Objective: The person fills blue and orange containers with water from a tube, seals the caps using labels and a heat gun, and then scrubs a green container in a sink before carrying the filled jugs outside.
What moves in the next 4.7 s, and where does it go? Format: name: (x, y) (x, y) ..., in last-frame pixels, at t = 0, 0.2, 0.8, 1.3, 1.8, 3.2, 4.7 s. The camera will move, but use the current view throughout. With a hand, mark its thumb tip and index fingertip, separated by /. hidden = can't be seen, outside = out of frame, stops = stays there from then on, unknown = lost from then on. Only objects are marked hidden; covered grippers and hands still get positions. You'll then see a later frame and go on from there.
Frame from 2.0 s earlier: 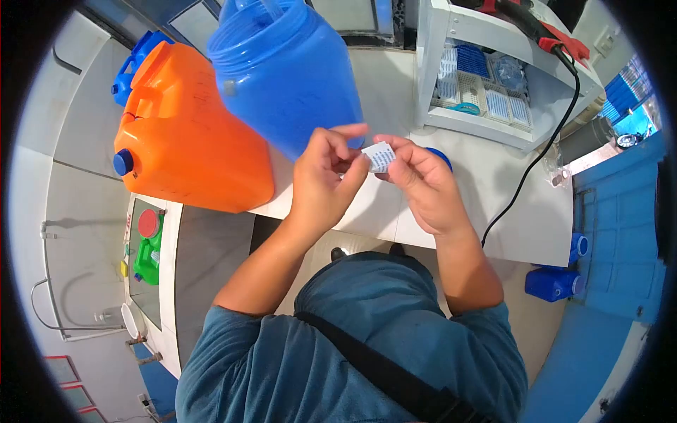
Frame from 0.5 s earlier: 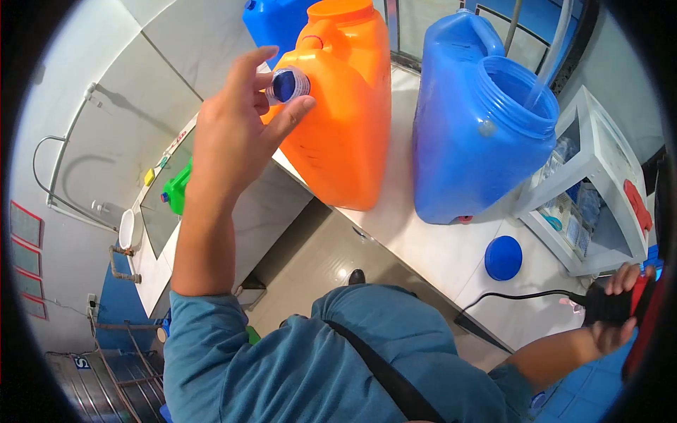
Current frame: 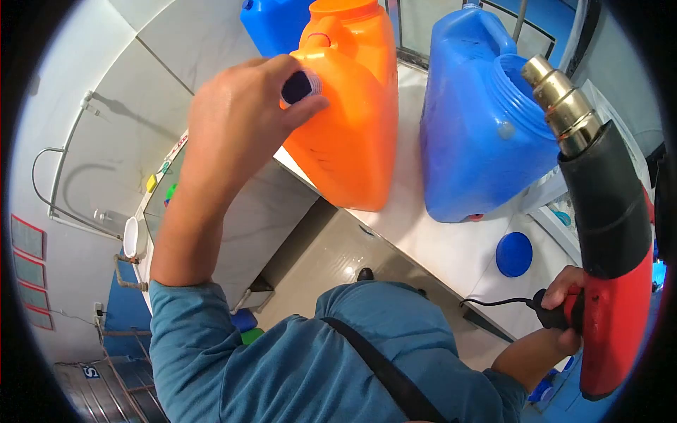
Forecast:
orange water jug: (349, 111) (349, 111) (349, 111) (349, 111) (351, 101) (262, 84) (254, 48)
orange lid: (344, 7) (344, 7) (344, 7) (344, 7) (344, 7) (262, 103) (403, 145)
red and black heat gun: (608, 254) (587, 252) (493, 211) (476, 202) hidden (616, 126) (616, 126)
printed plastic shrink seal: (305, 85) (306, 90) (302, 89) (299, 87) (310, 84) hidden (242, 9)
left hand: (302, 102)/(290, 74) (297, 104)/(323, 66) (288, 108)/(310, 61) (278, 80)/(256, 59) (289, 111)/(304, 62) (223, 32)/(239, 25) (290, 46)/(290, 42)
right hand: (572, 334)/(591, 269) (557, 324)/(569, 265) (480, 282)/(483, 245) (471, 283)/(454, 232) unknown

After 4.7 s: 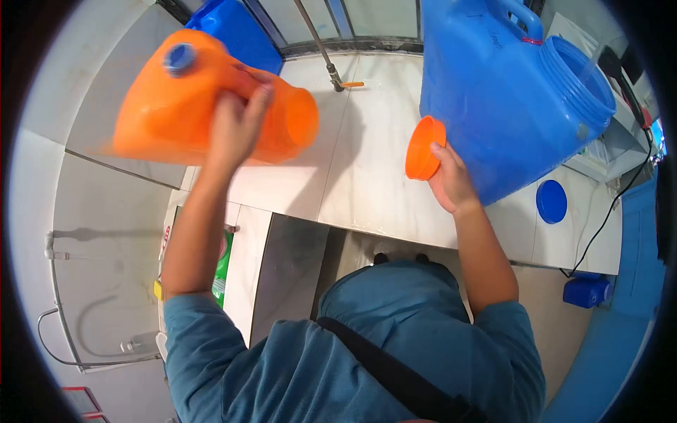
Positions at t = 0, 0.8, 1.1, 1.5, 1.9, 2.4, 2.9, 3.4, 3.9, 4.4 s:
orange water jug: (206, 106) (288, 104) (283, 96) (284, 89) stops
orange lid: (425, 148) (384, 105) (355, 56) (408, 147) (400, 144) stops
green jug with red lid: (222, 266) (222, 266) (222, 266) (222, 266) (222, 266) (222, 266) (217, 267) (190, 310) (211, 319) (204, 319)
long-handled scrub brush: hidden (229, 229) (229, 229) (229, 229) (229, 229) (229, 229) (229, 229) (214, 241) (150, 250) (153, 227)
printed plastic shrink seal: (180, 59) (193, 2) (193, 2) hidden hidden hidden hidden hidden hidden hidden
left hand: (265, 87)/(260, 81) (296, 154)/(213, 126) (290, 137)/(237, 109) (332, 236)/(318, 217) (226, 281)/(225, 274) (198, 341)/(197, 336) (181, 287)/(171, 279) (170, 329)/(171, 330) (198, 337)/(186, 340) (193, 337)/(179, 335)
right hand: (434, 143)/(425, 126) (381, 93)/(385, 88) (366, 61)/(367, 49) (405, 166)/(399, 146) (350, 208)/(346, 191) (219, 268)/(209, 257) (200, 277)/(192, 271) (219, 240)/(222, 227) (144, 214)/(142, 211) (188, 165)/(183, 158)

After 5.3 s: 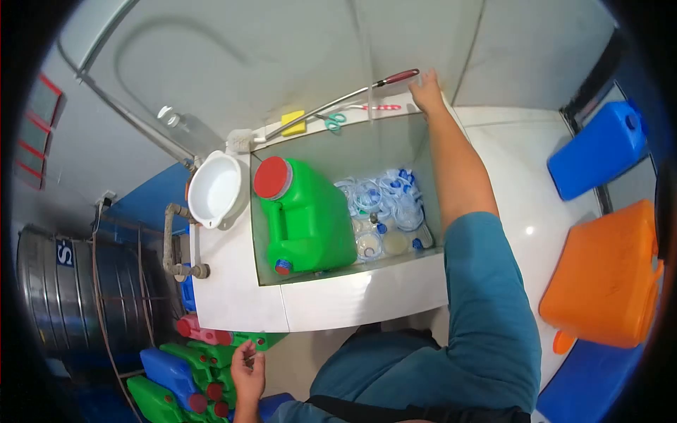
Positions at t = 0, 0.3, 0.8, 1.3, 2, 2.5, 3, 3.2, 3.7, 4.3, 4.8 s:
orange lid: (564, 342) (564, 342) (564, 342) (564, 342) (564, 342) (564, 342) (541, 373) stops
dark blue capped jug: (598, 150) (598, 150) (598, 150) (610, 154) (577, 195) (578, 226) stops
long-handled scrub brush: (328, 106) (369, 140) hidden hidden hidden hidden hidden hidden hidden hidden hidden
left hand: (261, 355)/(251, 342) (302, 313)/(299, 296) (558, 272)/(572, 258) (636, 131)/(633, 120) (626, 137)/(612, 112) (618, 357)/(627, 345) (534, 396)/(547, 389) (551, 377)/(554, 365) (560, 332)/(551, 338) outside outside
right hand: (410, 81)/(429, 69) (440, 167)/(452, 145) (513, 374)/(516, 362) outside outside outside outside outside unknown

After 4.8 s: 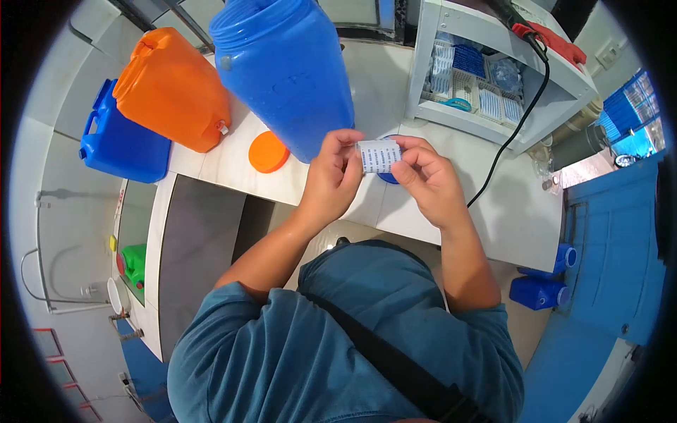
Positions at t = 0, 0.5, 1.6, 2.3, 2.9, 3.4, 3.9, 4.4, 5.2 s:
red and black heat gun: (510, 15) (510, 15) (615, 203) (302, 161) (267, 154) (252, 148) (486, 32) (520, 26) hidden
printed plastic shrink seal: (379, 157) (322, 163) (218, 128) stops
left hand: (361, 155)/(363, 149) (306, 162)/(312, 159) (220, 131)/(216, 135) (231, 140)/(218, 138) (227, 135)/(214, 129) (227, 143)/(217, 129) (229, 157)/(224, 153) (387, 185)/(384, 156) (346, 133)/(354, 138)
right hand: (396, 162)/(398, 166) (372, 143)/(389, 118) (496, 299)/(528, 106) (301, 217)/(297, 190) (270, 184)/(274, 175) (254, 177)/(262, 174) (465, 112)/(458, 64) outside (504, 100)/(506, 94)

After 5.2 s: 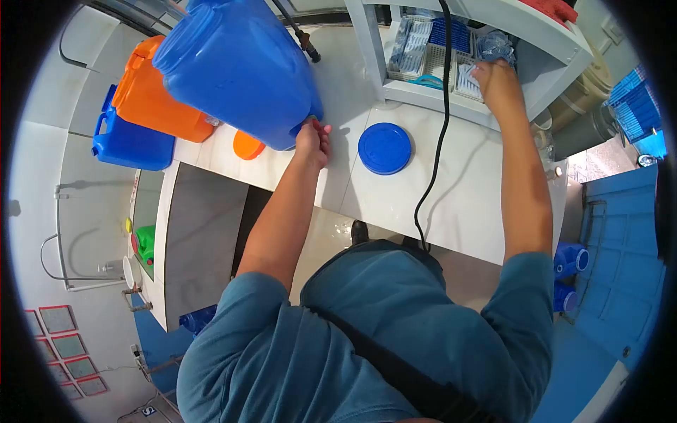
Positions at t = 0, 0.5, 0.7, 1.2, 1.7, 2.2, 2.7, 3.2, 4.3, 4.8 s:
red and black heat gun: hidden hidden hidden outside outside outside outside hidden (385, 119) (394, 129)
printed plastic shrink seal: (473, 78) (373, 152) (358, 147) (333, 149) (279, 138) (288, 157) (294, 148) (306, 128) stops
left hand: (311, 119)/(317, 124) (369, 134)/(387, 140) (360, 144)/(364, 139) (324, 148)/(330, 136) (261, 148)/(263, 145) (277, 154)/(283, 150) (289, 148)/(289, 149) (309, 128)/(303, 136) (318, 144)/(300, 131) (311, 137)/(305, 134)
right hand: (477, 72)/(481, 66) (389, 161)/(390, 132) (371, 154)/(376, 139) (341, 147)/(341, 146) (289, 147)/(299, 144) (293, 161)/(294, 158) outside unknown

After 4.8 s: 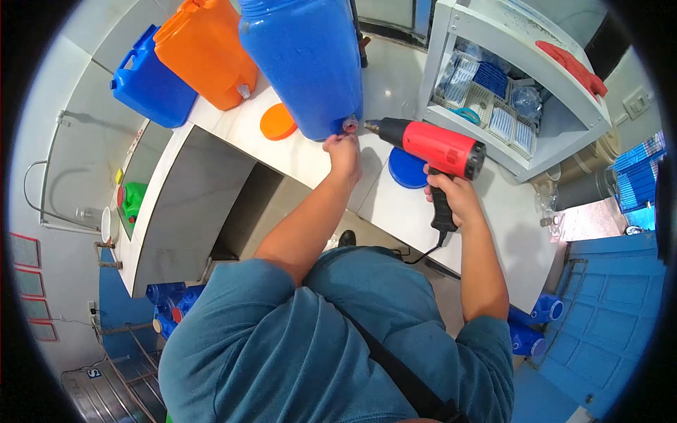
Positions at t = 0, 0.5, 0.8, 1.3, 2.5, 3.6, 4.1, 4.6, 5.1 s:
red and black heat gun: (436, 148) (575, 92) (546, 12) (492, 4) (513, 17) stops
dark blue capped jug: (151, 82) (151, 82) (151, 82) (151, 82) (151, 82) (161, 91) (164, 89) (174, 88) hidden
left hand: (350, 134)/(344, 130) (348, 123)/(360, 124) (336, 151)/(341, 155) (201, 87)/(187, 80) (185, 45)/(156, 42) (131, 55)/(134, 54) (122, 63)/(118, 63) (232, 224)/(237, 222) (363, 267)/(365, 259)
right hand: (432, 180)/(429, 171) (579, 124)/(546, 90) (527, 23)/(538, 29) outside (396, 81)/(381, 80) (419, 144)/(425, 146) (519, 135)/(525, 134) (372, 252)/(374, 252) (331, 398)/(326, 398)

